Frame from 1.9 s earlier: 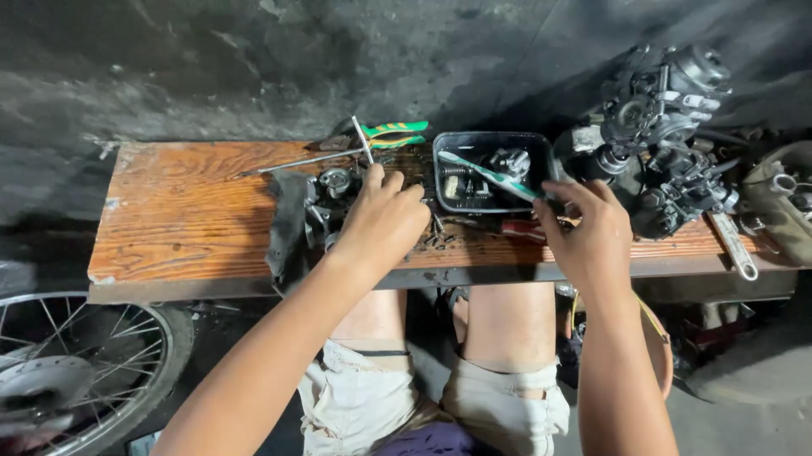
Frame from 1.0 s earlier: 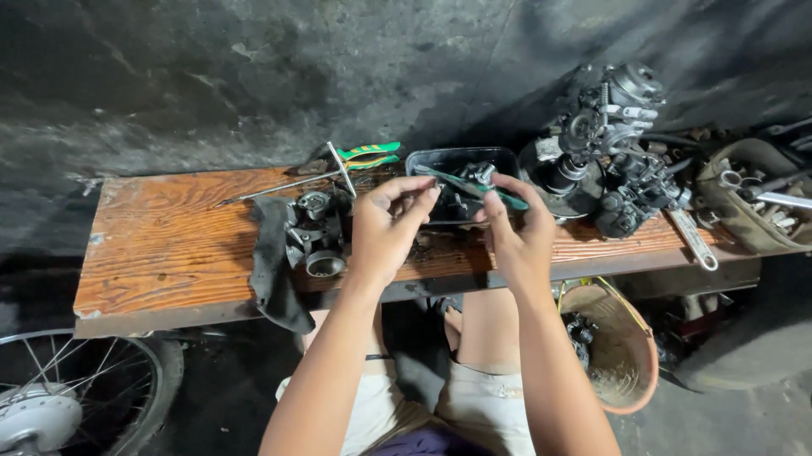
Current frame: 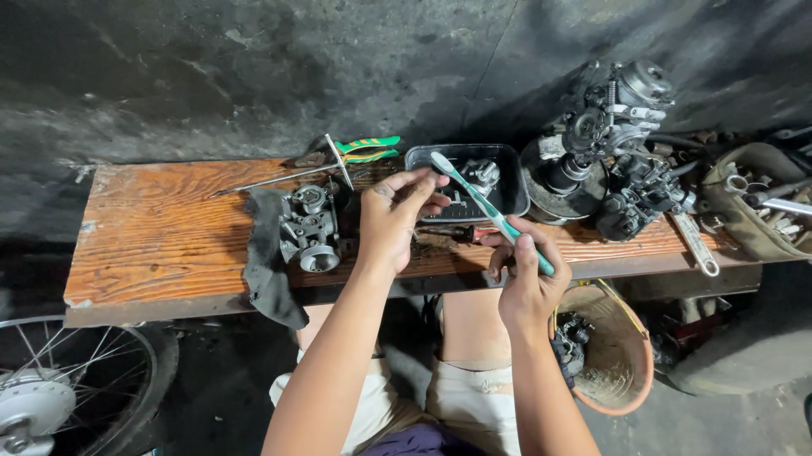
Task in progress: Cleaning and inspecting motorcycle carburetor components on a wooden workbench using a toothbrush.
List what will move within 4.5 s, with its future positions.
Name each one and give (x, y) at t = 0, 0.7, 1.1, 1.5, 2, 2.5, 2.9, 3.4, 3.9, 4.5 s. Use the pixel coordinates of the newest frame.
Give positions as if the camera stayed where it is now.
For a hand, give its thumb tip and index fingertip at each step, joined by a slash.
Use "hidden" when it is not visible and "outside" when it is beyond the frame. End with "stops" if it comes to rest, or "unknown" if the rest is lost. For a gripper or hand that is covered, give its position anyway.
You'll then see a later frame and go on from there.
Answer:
green and white toothbrush: (491, 212) (508, 215) (512, 211) (502, 209) (501, 209) (504, 206) (501, 209) (491, 217) (496, 215) (510, 210)
right hand: (527, 236)/(512, 219) (548, 241)/(532, 222) (549, 240)/(534, 219) (539, 238)/(526, 216) (541, 236)/(526, 217) (546, 238)/(531, 216) (538, 239)/(526, 218) (530, 245)/(515, 225) (534, 242)/(521, 222) (547, 239)/(534, 220)

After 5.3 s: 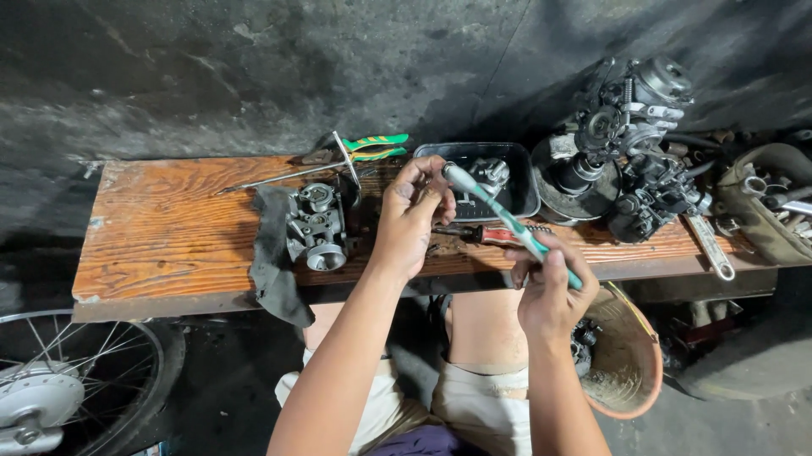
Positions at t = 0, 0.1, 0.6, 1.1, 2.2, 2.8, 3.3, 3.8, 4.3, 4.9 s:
green and white toothbrush: (511, 223) (524, 218) (499, 202) (499, 205) (511, 220) (506, 224) (510, 226) (520, 221) (503, 221) (507, 219)
small round metal carburetor part: (447, 170) (448, 170) (448, 176) (438, 174) (447, 179) (449, 186) (450, 182) (445, 175) (447, 179) (445, 172)
left hand: (443, 175)/(447, 173) (446, 171)/(449, 171) (446, 179)/(449, 184) (434, 178)/(425, 172) (442, 182)/(438, 168) (447, 188)/(434, 162) (444, 184)/(434, 168) (437, 180)/(425, 179) stops
right hand: (555, 253)/(540, 234) (561, 246)/(547, 226) (529, 220)/(509, 210) (525, 215)/(508, 205) (553, 249)/(536, 231) (542, 253)/(527, 235) (546, 255)/(531, 238) (559, 251)/(542, 232) (535, 250)/(521, 234) (538, 248)/(527, 231)

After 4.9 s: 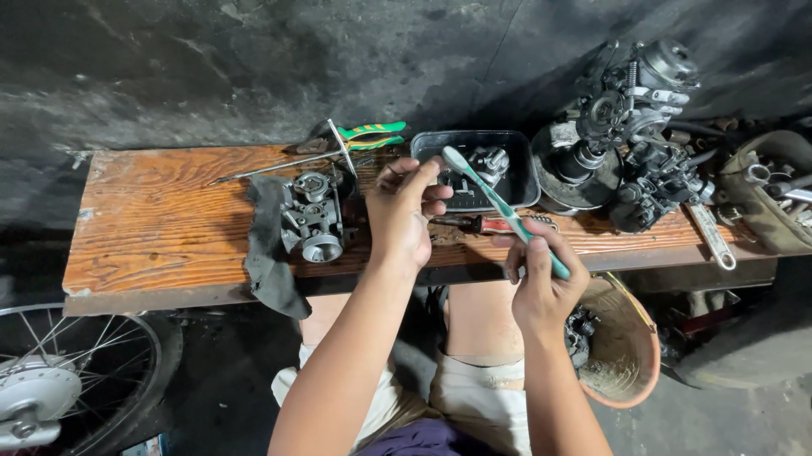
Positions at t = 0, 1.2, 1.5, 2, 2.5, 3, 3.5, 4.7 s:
green and white toothbrush: (505, 210) (506, 185) (484, 193) stops
small round metal carburetor part: (441, 162) (449, 156) (454, 174) (458, 194) (414, 205) (273, 272) (194, 308) (215, 283)
dark gray rag: (268, 247) (268, 247) (268, 247) (268, 247) (250, 248) (229, 248) (188, 308) (224, 304)
left hand: (436, 163)/(418, 170) (444, 160)/(426, 173) (453, 171)/(442, 190) (454, 192)/(449, 191) (263, 213)/(250, 194) (210, 263)/(203, 271) (183, 310)/(170, 290) (186, 288)/(211, 280)
right hand: (537, 239)/(526, 222) (523, 208)/(562, 171) (546, 213)/(582, 179) (469, 195)/(471, 189) (425, 204)/(420, 202) (283, 269)/(281, 271) (204, 295)/(200, 306) (227, 279)/(229, 288)

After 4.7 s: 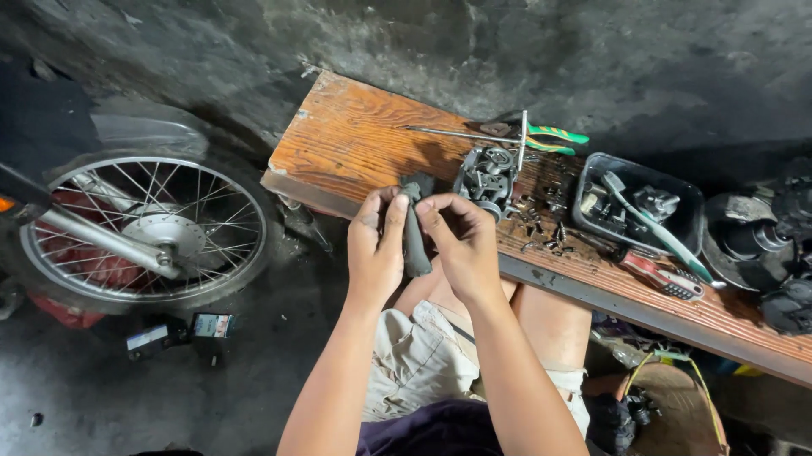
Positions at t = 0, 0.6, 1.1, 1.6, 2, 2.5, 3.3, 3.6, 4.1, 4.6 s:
small round metal carburetor part: (415, 203) (436, 194) (407, 197) (396, 205) (393, 201) (397, 203) (414, 202) (401, 202) (398, 207) (396, 214)
dark gray rag: (415, 222) (421, 225) (410, 207) (394, 203) (393, 204) (396, 192) (414, 191) (413, 200) (408, 203) (406, 199)
left hand: (399, 196)/(410, 199) (415, 194)/(423, 174) (403, 204)/(402, 199) (384, 210)/(385, 205) (385, 208)/(385, 204) (394, 207)/(391, 203) (409, 212)/(414, 210) (398, 207)/(394, 202) (394, 208)/(394, 208) (390, 219)/(392, 220)
right hand: (424, 204)/(420, 212) (451, 194)/(443, 204) (414, 221)/(423, 196) (416, 204)/(410, 201) (406, 197)/(410, 190) (401, 203)/(407, 189) (418, 199)/(423, 193) (421, 202)/(425, 193) (412, 204)/(414, 197) (401, 204)/(403, 196)

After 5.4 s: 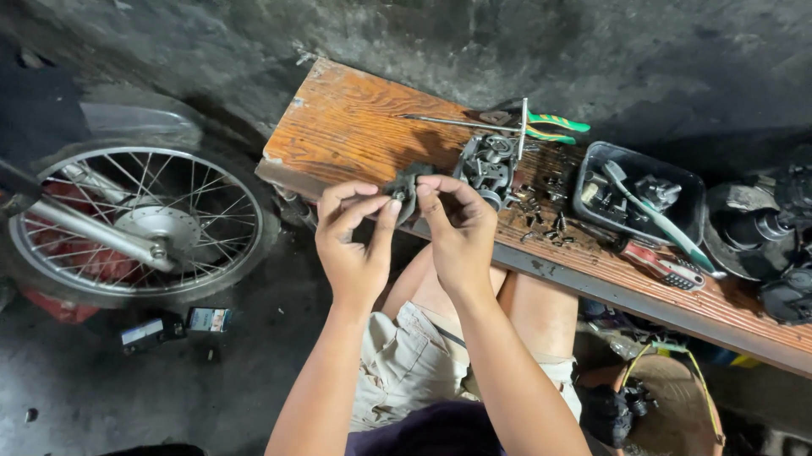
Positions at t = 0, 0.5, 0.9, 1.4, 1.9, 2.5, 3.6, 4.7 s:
small round metal carburetor part: (398, 196) (411, 194) (417, 196) (405, 198) (396, 196) (408, 193) (403, 197) (410, 202)
left hand: (394, 200)/(392, 200) (410, 198)/(406, 196) (416, 200)/(410, 200) (401, 202)/(401, 204) (393, 200)/(390, 199) (402, 194)/(405, 199) (393, 198)/(396, 199) (393, 202)/(394, 192)
right hand: (419, 187)/(419, 180) (426, 193)/(419, 189) (427, 191)/(426, 184) (408, 201)/(408, 192) (404, 201)/(413, 194) (420, 191)/(428, 180) (406, 198)/(405, 194) (419, 201)/(416, 202)

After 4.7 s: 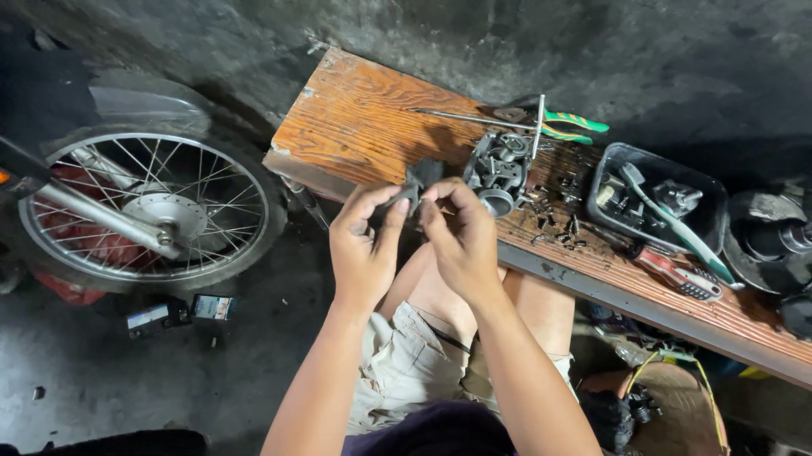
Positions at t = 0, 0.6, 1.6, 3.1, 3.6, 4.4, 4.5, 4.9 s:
small round metal carburetor part: (420, 200) hidden (440, 198) (521, 212) (540, 195) hidden hidden hidden
dark gray rag: (419, 182) (428, 186) (410, 183) (417, 152) stops
silver carburetor body: (500, 171) (500, 171) (500, 171) (501, 168) (488, 183) (491, 192) stops
left hand: (402, 200)/(404, 190) (413, 200)/(416, 191) (380, 173)/(397, 163) (512, 179)/(494, 143) (505, 209)/(485, 166) (511, 223)/(490, 168) (513, 225)/(493, 170) (517, 228)/(496, 172)
right hand: (429, 199)/(426, 200) (451, 194)/(443, 198) (442, 201)/(434, 205) (527, 216)/(534, 211) (542, 199)/(545, 195) (515, 184)/(513, 189) (515, 187)/(514, 190) (524, 207)/(512, 196)

